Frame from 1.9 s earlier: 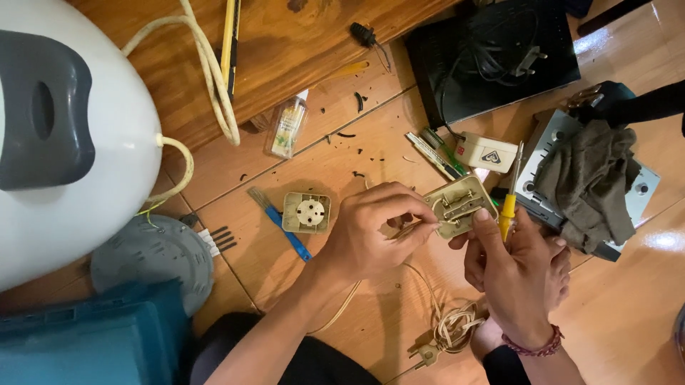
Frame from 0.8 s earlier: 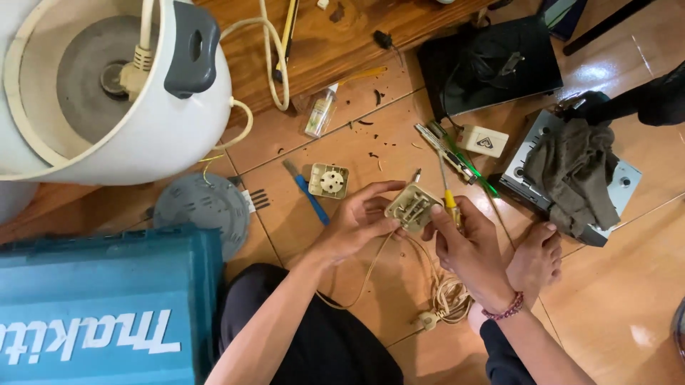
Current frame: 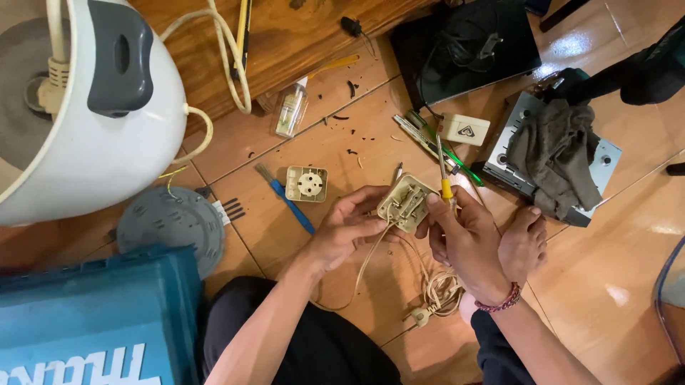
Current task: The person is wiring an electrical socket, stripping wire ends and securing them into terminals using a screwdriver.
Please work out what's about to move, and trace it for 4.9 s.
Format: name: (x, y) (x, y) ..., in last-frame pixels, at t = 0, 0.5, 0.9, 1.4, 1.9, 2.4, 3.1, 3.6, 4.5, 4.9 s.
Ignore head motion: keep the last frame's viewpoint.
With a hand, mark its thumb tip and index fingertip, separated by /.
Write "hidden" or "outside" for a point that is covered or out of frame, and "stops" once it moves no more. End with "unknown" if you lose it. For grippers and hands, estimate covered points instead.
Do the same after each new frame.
open beige socket base with metal terminals: (408, 203) (402, 202) (403, 201) (399, 205) (396, 209) (387, 187) (396, 198) (389, 192) stops
yellow-handled screwdriver: (446, 188) (441, 188) (442, 186) (435, 188) (434, 189) (438, 193) (426, 192) (431, 194) stops
left hand: (382, 222)/(393, 189) (388, 221)/(392, 189) (393, 223)/(389, 180) (389, 229)/(387, 183) (390, 236)/(403, 171) (393, 209)/(382, 157) (398, 221)/(399, 173) (396, 214)/(391, 166) stops
right hand: (434, 193)/(432, 213) (425, 196)/(425, 213) (429, 192)/(426, 209) (424, 196)/(422, 215) (424, 198)/(420, 214) (411, 217)/(422, 212) (408, 205)/(408, 195) (415, 205)/(414, 201) (414, 208)/(414, 192) (416, 211)/(415, 199)

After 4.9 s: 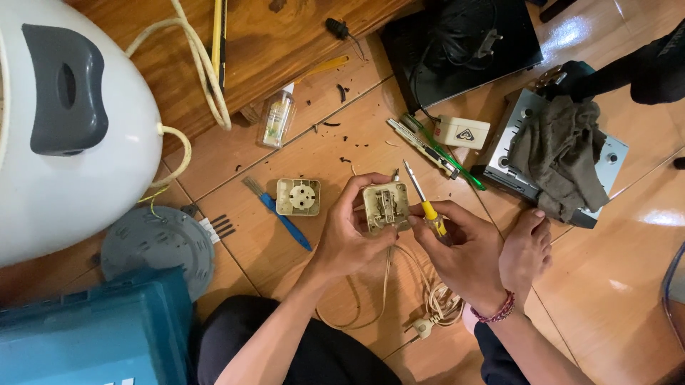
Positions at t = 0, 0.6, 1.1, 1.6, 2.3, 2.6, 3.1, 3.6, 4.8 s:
open beige socket base with metal terminals: (386, 206) (385, 207) (387, 210) (389, 213) (386, 225) (384, 224) (370, 208) (383, 221) (387, 208)
left hand: (394, 231)/(387, 179) (396, 232)/(386, 179) (395, 236)/(392, 184) (397, 239)/(404, 189) (401, 237)/(404, 214) (396, 236)/(403, 214) (386, 214)/(384, 194) (395, 230)/(401, 209) (394, 233)/(397, 190)
right hand: (417, 224)/(416, 211) (414, 225)/(420, 204) (412, 229)/(414, 209) (415, 222)/(422, 202) (411, 224)/(417, 225) (411, 225)/(414, 224) (431, 219)/(419, 214) (412, 228)/(416, 218) (418, 219)/(418, 205)

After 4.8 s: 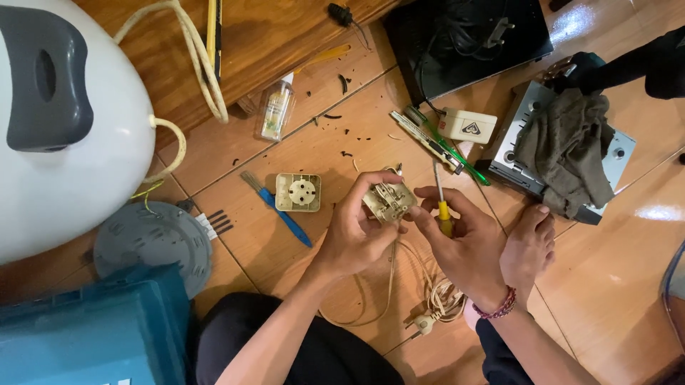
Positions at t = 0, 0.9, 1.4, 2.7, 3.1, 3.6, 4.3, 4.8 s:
open beige socket base with metal terminals: (390, 200) (389, 203) (385, 201) (393, 207) (388, 204) (372, 191) (382, 199) (382, 200)
yellow-handled screwdriver: (442, 207) (439, 219) (445, 219) (443, 230) (457, 228) (463, 208) (445, 214) (448, 214)
left hand: (396, 226)/(400, 181) (402, 230)/(400, 185) (401, 225)/(395, 183) (419, 240)/(410, 190) (404, 228)/(399, 183) (406, 211)/(392, 183) (404, 214)/(396, 191) (402, 217)/(396, 189)
right hand: (421, 212)/(422, 197) (423, 216)/(423, 216) (416, 223)/(422, 204) (415, 223)/(419, 227) (427, 208)/(435, 233) (427, 209)/(431, 207) (423, 202)/(419, 201) (417, 214)/(416, 205)

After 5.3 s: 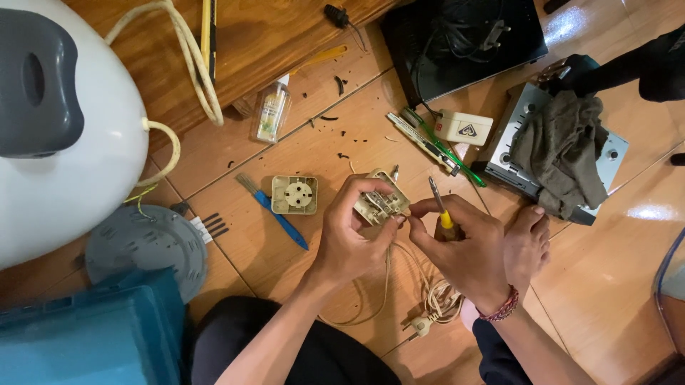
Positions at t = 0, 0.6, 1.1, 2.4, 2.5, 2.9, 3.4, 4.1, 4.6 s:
yellow-handled screwdriver: (444, 216) (438, 224) (439, 225) (438, 221) (435, 222) (436, 222) (433, 223) (426, 225) (433, 218)
right hand: (414, 218)/(415, 211) (421, 215)/(420, 218) (421, 216)/(420, 223) (415, 207)/(414, 212) (417, 206)/(412, 212) (417, 210)/(415, 212) (425, 209)/(418, 219) (422, 214)/(415, 218) (427, 210)/(415, 210)

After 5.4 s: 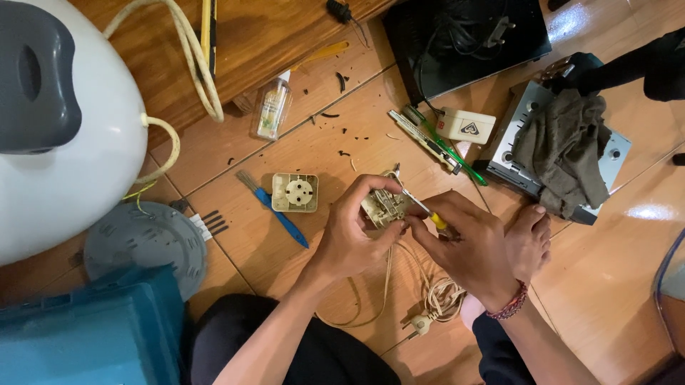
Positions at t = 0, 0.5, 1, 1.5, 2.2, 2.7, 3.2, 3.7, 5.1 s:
open beige socket base with metal terminals: (385, 205) (384, 205) (384, 201) (375, 191) (380, 189) (390, 195) (394, 199) (385, 202) (381, 202)
yellow-handled screwdriver: (432, 216) (432, 216) (437, 212) (434, 211) (442, 206) (450, 209) (456, 215) (444, 221) (440, 224)
left hand: (396, 227)/(399, 191) (399, 227)/(400, 193) (395, 223)/(399, 187) (398, 210)/(380, 182) (396, 201)/(384, 180) (402, 210)/(396, 192) (405, 219)/(395, 207) (400, 209)/(379, 211) (398, 218)/(376, 218)
right hand: (413, 216)/(413, 217) (411, 217)/(408, 215) (410, 212)/(411, 206) (402, 222)/(408, 225) (406, 213)/(413, 213) (416, 208)/(424, 206) (427, 210)/(431, 209) (411, 214)/(413, 214) (409, 222)/(414, 208)

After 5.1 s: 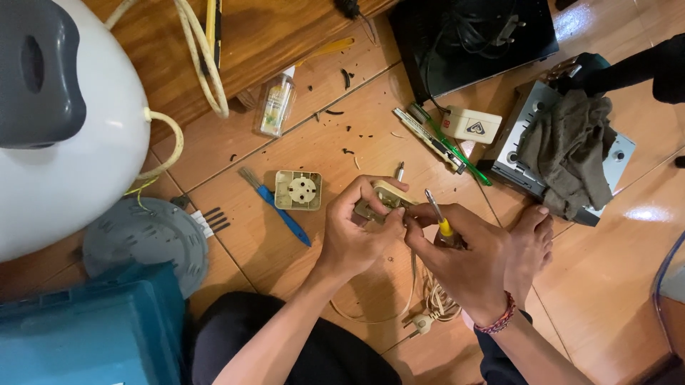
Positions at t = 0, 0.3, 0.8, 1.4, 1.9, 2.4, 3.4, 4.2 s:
left hand: (400, 218)/(378, 218) (399, 217)/(395, 207) (404, 218)/(409, 204) (408, 211)/(408, 203) (407, 210)/(409, 202) (398, 210)/(390, 187) (397, 210)/(386, 188) (395, 222)/(389, 194)

